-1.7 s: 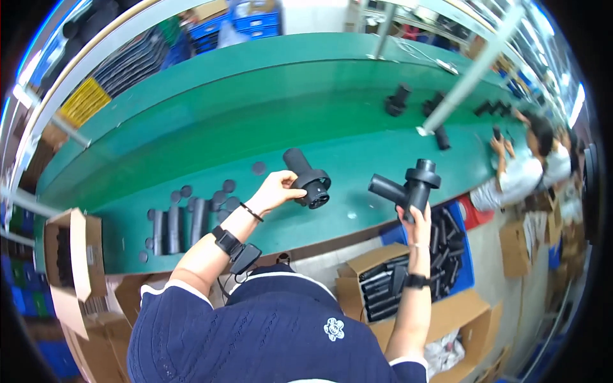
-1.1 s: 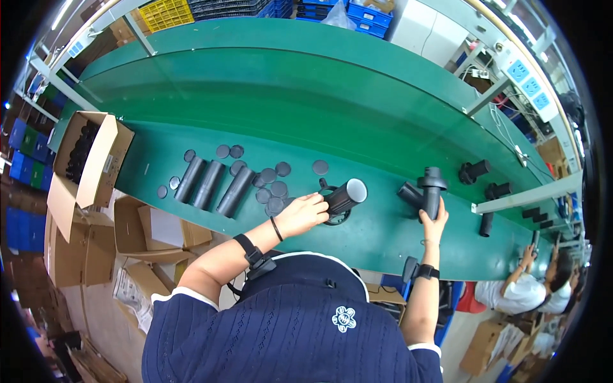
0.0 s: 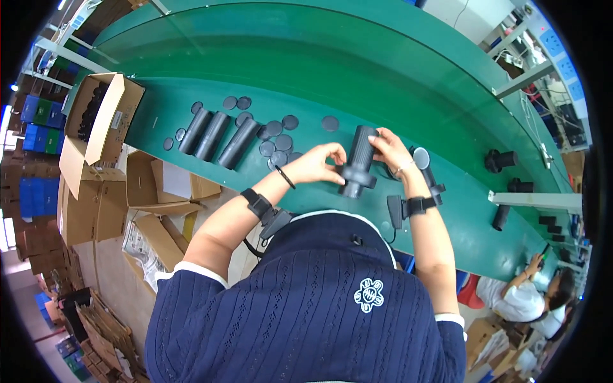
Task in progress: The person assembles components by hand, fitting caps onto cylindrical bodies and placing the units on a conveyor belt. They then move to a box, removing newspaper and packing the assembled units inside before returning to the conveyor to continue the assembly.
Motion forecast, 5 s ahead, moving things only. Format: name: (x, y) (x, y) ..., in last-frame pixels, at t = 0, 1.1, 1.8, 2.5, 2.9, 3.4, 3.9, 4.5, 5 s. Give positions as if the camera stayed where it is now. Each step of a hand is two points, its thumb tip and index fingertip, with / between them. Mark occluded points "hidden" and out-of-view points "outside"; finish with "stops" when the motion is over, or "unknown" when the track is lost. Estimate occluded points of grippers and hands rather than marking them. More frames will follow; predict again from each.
black flanged cylindrical body: (359, 165) (305, 165) (335, 164) (339, 167) (339, 164) (336, 165) (329, 159) (448, 106) (466, 132)
black flanged cylindrical body: (410, 161) (410, 161) (410, 161) (410, 161) (410, 161) (410, 161) (410, 161) (408, 158) (359, 175)
round black cap: (329, 124) (333, 128) (374, 158) (352, 165) (353, 164) (348, 170) (340, 170) (462, 115) hidden
left hand: (340, 184)/(343, 163) (328, 168)/(320, 146) (348, 186)/(350, 155) (358, 193)/(360, 157) (360, 182)/(361, 160) (354, 182)/(356, 156) (348, 180)/(350, 146) (402, 172)/(404, 136) (371, 187)/(374, 158)
right hand: (370, 139)/(369, 136) (339, 136)/(330, 119) (395, 156)/(376, 141) (359, 182)/(356, 157) (363, 181)/(355, 157) (355, 171)/(352, 157) (344, 164)/(338, 157) (470, 110)/(463, 105) (481, 125)/(488, 124)

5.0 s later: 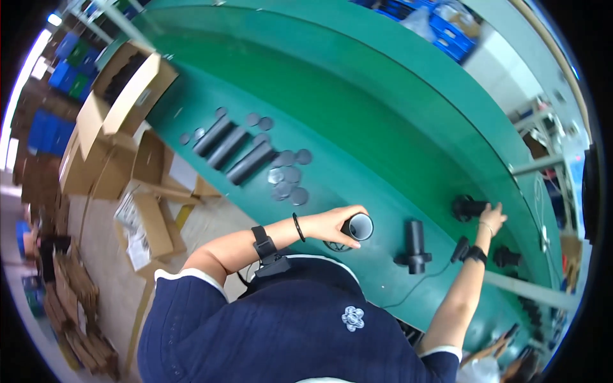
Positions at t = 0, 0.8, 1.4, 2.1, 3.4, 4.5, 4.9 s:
black flanged cylindrical body: (469, 208) (447, 215) stops
black flanged cylindrical body: (351, 230) (301, 216) (342, 227) (348, 218) (347, 219) (339, 219) (337, 216)
round black cap: hidden (357, 195) (374, 221) (368, 222) (374, 222) (354, 224) (346, 225)
left hand: (358, 246)/(370, 219) (312, 216)/(315, 191) (348, 241)/(365, 219) (353, 237)/(365, 212) (350, 243)/(363, 212) (352, 234)/(359, 216) (351, 238)/(359, 208)
right hand: (486, 206)/(493, 206) (368, 190)/(353, 181) (390, 218)/(374, 207) (356, 240)/(369, 208) (371, 236)/(376, 209) (350, 234)/(358, 213) (351, 223)/(348, 213)

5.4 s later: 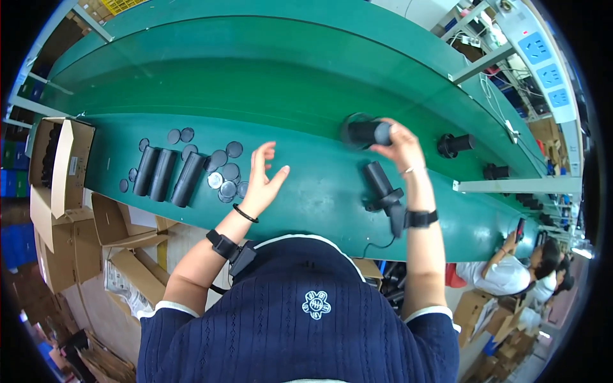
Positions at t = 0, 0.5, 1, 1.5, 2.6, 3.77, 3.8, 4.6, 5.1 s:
black flanged cylindrical body: (365, 132) (407, 132) stops
black flanged cylindrical body: (382, 189) (382, 189) (294, 199) (250, 223) (301, 202) (306, 192) stops
round black cap: (244, 189) (244, 189) (244, 189) (252, 188) (344, 187) (332, 193) (328, 193) (314, 190) (312, 191)
left hand: (290, 171)/(275, 144) (286, 188)/(288, 182) (308, 215)/(301, 180) (260, 228)/(258, 200) (313, 212)/(318, 183) (313, 205)/(314, 174) (313, 206)/(316, 174) (320, 203)/(321, 182) (320, 204)/(321, 184)
right hand: (392, 127)/(382, 122) (388, 162)/(408, 145) (311, 202)/(305, 182) (265, 191)/(255, 173) (343, 197)/(345, 168) (336, 207)/(331, 175) (332, 208)/(327, 175) (317, 207)/(312, 182) (316, 209)/(312, 184)

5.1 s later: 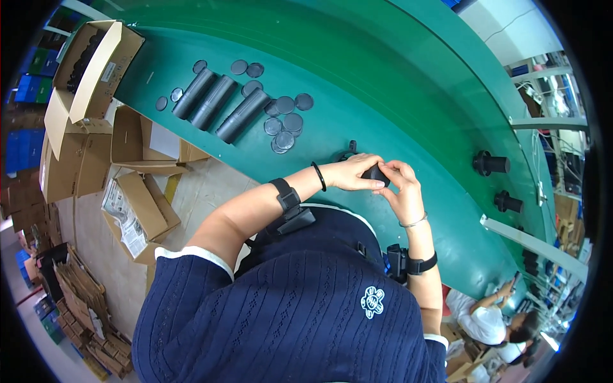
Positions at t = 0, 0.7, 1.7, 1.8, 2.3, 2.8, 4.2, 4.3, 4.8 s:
black flanged cylindrical body: (366, 170) (362, 168) (309, 174) (317, 173) (365, 188) stops
round black cap: (381, 173) (373, 171) (312, 131) stops
round black cap: (304, 101) (304, 101) (319, 110) (331, 128) (401, 175) (387, 191) stops
left hand: (381, 188)/(384, 168) (376, 186)/(379, 163) (318, 181)/(321, 146) (324, 180)/(331, 145) (371, 207)/(387, 179) (377, 208)/(390, 180) (377, 199)/(386, 173) (375, 203)/(385, 173) (374, 214)/(387, 182)
right hand: (376, 192)/(382, 165) (375, 186)/(379, 162) (328, 104)/(333, 105) (341, 120)/(346, 120) (402, 189)/(402, 159) (380, 206)/(391, 179) (382, 192)/(382, 178) (382, 194)/(383, 176) (378, 208)/(387, 178)

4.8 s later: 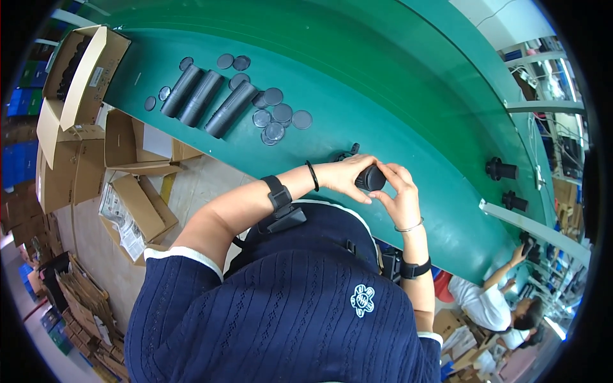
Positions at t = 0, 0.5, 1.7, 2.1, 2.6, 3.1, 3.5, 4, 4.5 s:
black flanged cylindrical body: (363, 176) (363, 176) (428, 159) (481, 134) (498, 161) stops
round black cap: (376, 177) (376, 178) (445, 163) hidden hidden hidden hidden hidden hidden
left hand: (369, 202)/(381, 169) (376, 195)/(378, 171) (394, 161)/(400, 132) (348, 152)/(351, 153) (376, 187)/(378, 188) (368, 275)/(367, 276) (364, 267)/(365, 260) (359, 271)/(367, 261) (364, 278)/(365, 271)
right hand: (373, 195)/(381, 164) (375, 195)/(378, 166) (436, 166)/(453, 152) (484, 134)/(497, 133) (414, 253)/(412, 250) (336, 273)/(333, 273) (343, 283)/(338, 284) (338, 293)/(336, 300) (352, 291)/(347, 295)

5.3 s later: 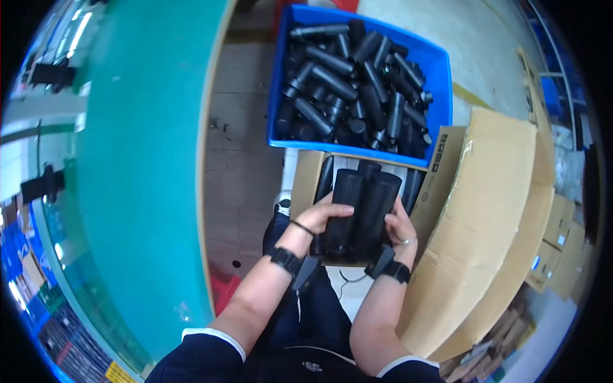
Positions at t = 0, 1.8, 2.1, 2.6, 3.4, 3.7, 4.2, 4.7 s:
black plastic tube: hidden (114, 364) outside outside (73, 303) (69, 274) (63, 284) (63, 284)
black plastic tube: (343, 211) (148, 345) (147, 342) (147, 342) (154, 346) (140, 356) (138, 360) (112, 332)
black plastic tube: hidden (136, 352) (136, 352) (136, 352) (136, 352) (136, 352) (136, 352) (108, 310)
black plastic tube: (377, 213) (110, 291) stops
left hand: (351, 211)/(360, 192) (129, 335)/(128, 337) outside/(140, 372) outside/(164, 372) (144, 330)/(144, 333) (152, 352)/(135, 340) (148, 353)/(135, 340) (112, 317)/(113, 326)
right hand: (383, 220)/(387, 185) (141, 339)/(111, 318) (131, 371)/(134, 368) outside/(165, 375) (94, 285)/(77, 261) (90, 250)/(74, 241) (126, 346)/(127, 340) (126, 318)/(100, 299)

